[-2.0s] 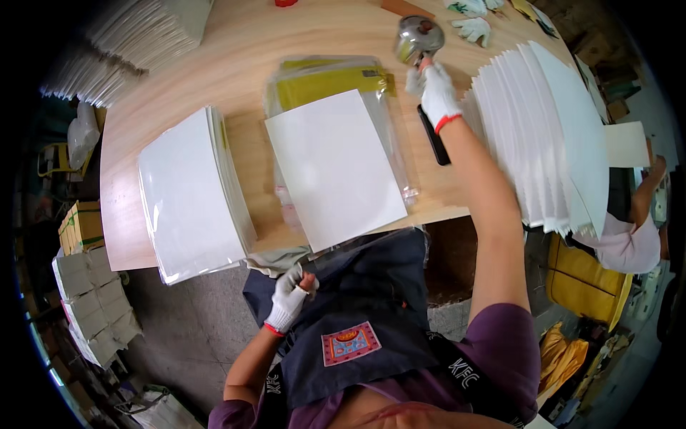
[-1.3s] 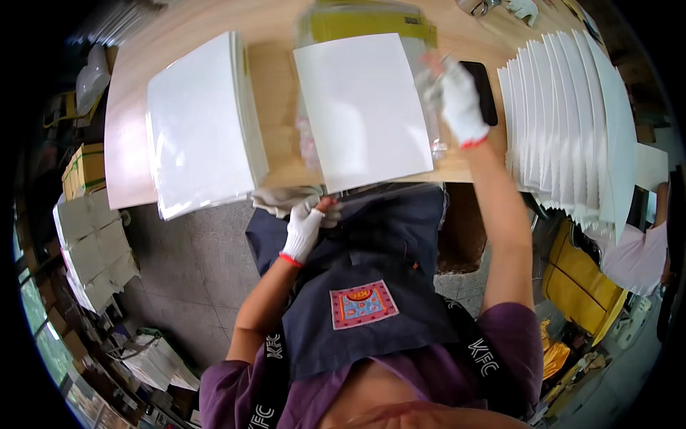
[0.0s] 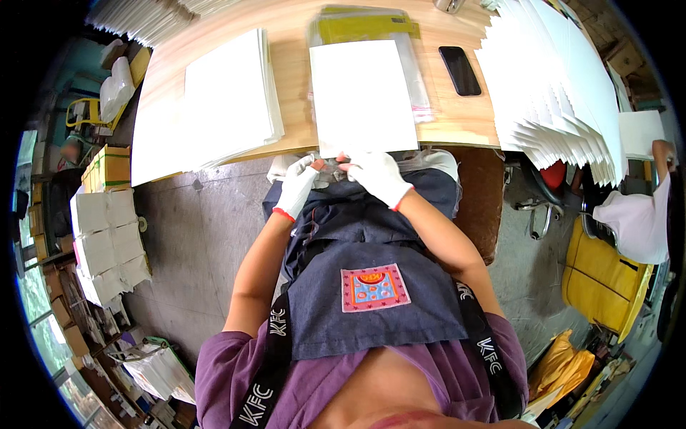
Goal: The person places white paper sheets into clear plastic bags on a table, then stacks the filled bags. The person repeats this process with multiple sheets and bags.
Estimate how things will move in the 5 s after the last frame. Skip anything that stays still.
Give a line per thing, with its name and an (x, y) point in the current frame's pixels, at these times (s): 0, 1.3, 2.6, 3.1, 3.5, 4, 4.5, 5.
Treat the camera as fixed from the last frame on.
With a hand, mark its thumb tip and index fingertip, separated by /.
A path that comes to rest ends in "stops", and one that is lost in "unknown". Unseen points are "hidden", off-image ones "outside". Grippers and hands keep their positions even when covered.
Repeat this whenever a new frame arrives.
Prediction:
white sheet in clear bag: (362, 97) (351, 106) (228, 97) stops
white paper sheet: hidden hidden hidden (625, 145) (611, 118) (416, 171) (423, 140) (428, 134)
left hand: (318, 161)/(325, 163) (314, 163)/(306, 158) (232, 198)/(224, 186) (278, 182)/(283, 176) (356, 115)/(360, 95) (349, 98)/(347, 86) (342, 83)/(349, 79) (348, 99)/(369, 88)
right hand: (345, 166)/(343, 161) (407, 156)/(410, 162) (588, 100)/(591, 99) (614, 152)/(604, 157) (614, 170)/(615, 164) (485, 185)/(470, 168) (471, 182)/(468, 170) (466, 180)/(463, 174)

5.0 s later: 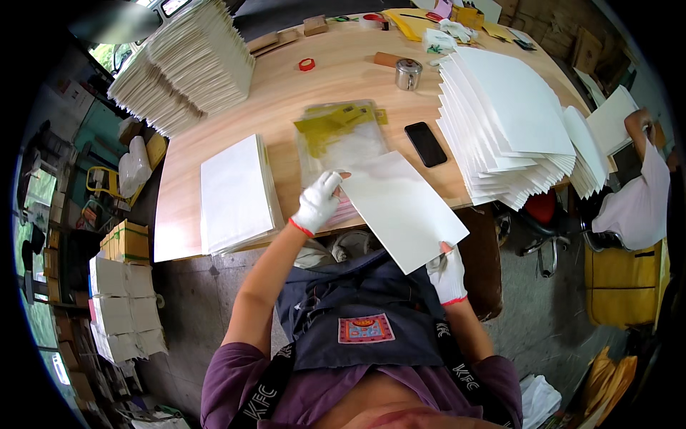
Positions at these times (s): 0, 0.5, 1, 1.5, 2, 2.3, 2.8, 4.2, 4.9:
white paper sheet: (403, 209) (381, 222) (351, 185) (351, 184) (353, 186) (353, 185) (349, 195) (241, 190) (235, 196)
clear plastic bag with yellow header: (343, 152) (347, 163) (347, 176) (349, 178) (352, 180) (352, 179) (346, 182) (242, 188) (235, 194)
left hand: (332, 192)/(347, 179) (383, 232)/(382, 220) (344, 250)/(348, 248) (333, 247)/(337, 248) (328, 254)/(326, 246) (338, 249)/(336, 245) (319, 241)/(318, 235) (217, 226)/(221, 227) (245, 216)/(236, 194)
right hand: (444, 242)/(441, 237) (423, 253)/(415, 251) (363, 246)/(358, 243) (351, 254)/(349, 251) (472, 286)/(472, 284) (405, 235)/(404, 224) (404, 226)/(404, 232) (320, 199)/(309, 191) (532, 147)/(529, 149)

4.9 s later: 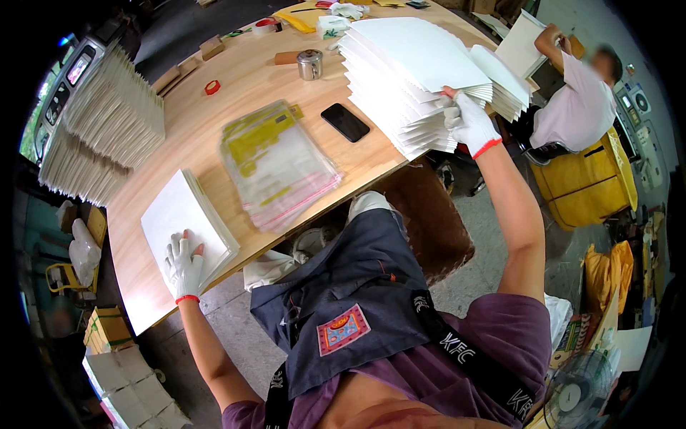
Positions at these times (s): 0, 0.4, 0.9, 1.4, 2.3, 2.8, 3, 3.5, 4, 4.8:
white paper sheet: (420, 51) (435, 70) (358, 226) (350, 206) (342, 212) (285, 182) (288, 180) (287, 185) (290, 187) (259, 202)
clear plastic bag with yellow header: (278, 164) (278, 164) (273, 160) (280, 160) (284, 171) (282, 178) (285, 177) (283, 178) (286, 181) (258, 201)
left hand: (200, 252)/(184, 233) (240, 222)/(233, 202) (267, 204)/(267, 191) (265, 198)/(273, 183) (336, 211)/(330, 201) (319, 238)/(326, 236) (292, 246)/(296, 245) (279, 253)/(282, 253) (291, 261)/(290, 253) (245, 265)/(236, 255)
right hand: (448, 89)/(446, 92) (482, 110)/(479, 106) (419, 205)/(402, 197) (406, 218)/(399, 213) (385, 235)/(378, 234) (335, 223)/(320, 228) (313, 237)/(308, 237) (356, 198)/(352, 200) (388, 222)/(391, 212) (329, 225)/(323, 227)

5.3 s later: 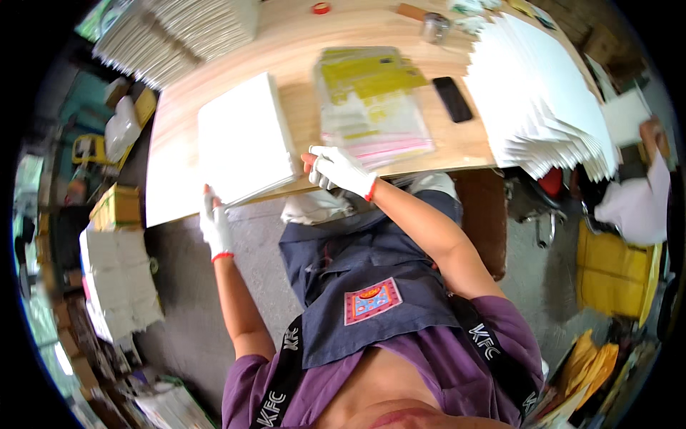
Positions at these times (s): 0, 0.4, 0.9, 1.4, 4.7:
white paper sheet: (552, 77) (552, 77) (563, 88) (553, 97) (374, 141)
clear plastic bag with yellow header: (370, 105) (370, 105) (370, 105) (372, 103) (374, 130)
left hand: (217, 200)/(207, 188) (218, 206)/(190, 201) (394, 173)/(394, 148) (356, 151)/(360, 137) (352, 202)/(352, 198)
right hand: (309, 161)/(309, 171) (560, 123)/(567, 111) (574, 151)/(578, 142) (586, 154)/(580, 146) (423, 194)/(430, 184)

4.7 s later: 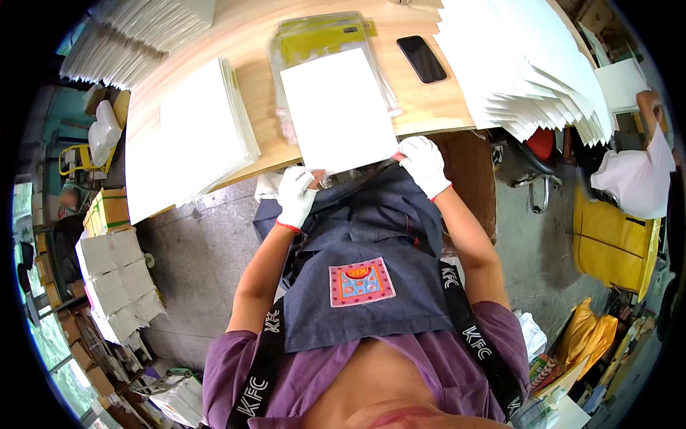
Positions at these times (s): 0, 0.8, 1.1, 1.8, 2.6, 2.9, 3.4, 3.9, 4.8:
white paper sheet: (338, 110) (193, 125) (207, 126) (198, 133) stops
clear plastic bag with yellow header: (334, 99) (192, 124) (207, 124) (198, 131) stops
white paper sheet: (547, 48) (547, 48) (547, 48) (537, 27) (537, 70) (392, 175) (387, 146) (384, 151) (350, 127)
clear plastic bag with yellow header: hidden (326, 75) (326, 75) (326, 75) (325, 76) (322, 77) (325, 76) (327, 79) (339, 104)
left hand: (319, 176)/(318, 171) (168, 195)/(163, 185) (186, 193)/(177, 182) (282, 151)/(288, 138) (306, 129)/(311, 111) (294, 124)/(301, 109) (298, 112)/(313, 102) (328, 128)/(305, 112) (362, 175)/(362, 163)
right hand: (395, 162)/(402, 151) (252, 143)/(255, 149) (283, 123)/(284, 133) (548, 85)/(550, 74) (564, 137)/(564, 116) (467, 179)/(452, 160) (443, 177)/(439, 167) (434, 191)/(426, 182) (393, 174)/(386, 166)

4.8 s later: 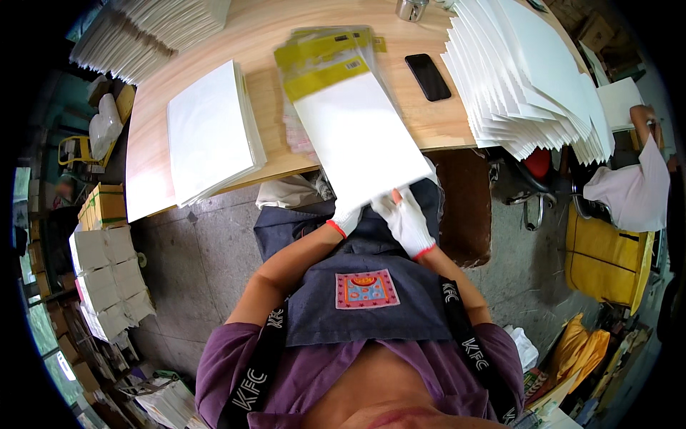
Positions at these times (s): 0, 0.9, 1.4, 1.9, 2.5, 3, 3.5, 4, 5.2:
white paper sheet: (359, 139) (341, 109) (342, 112) (341, 120) (337, 125) (308, 120) (218, 122) (213, 127) (213, 127)
clear plastic bag with yellow header: (349, 116) (338, 102) (339, 106) (338, 112) (335, 114) (308, 118) (218, 120) (214, 125) (214, 125)
left hand: (366, 187)/(366, 176) (306, 177)/(309, 177) (308, 180)/(314, 182) (310, 196)/(311, 195) (311, 187)/(306, 187) (266, 183)/(259, 169) (184, 189)/(176, 175) (204, 187)/(184, 178) (309, 175)/(319, 160)
right hand: (397, 188)/(391, 180) (355, 176)/(351, 176) (328, 189)/(326, 182) (469, 218)/(475, 214) (394, 168)/(402, 168) (371, 168)/(367, 170) (277, 151)/(282, 160) (544, 99)/(547, 86) (468, 210)/(469, 207)

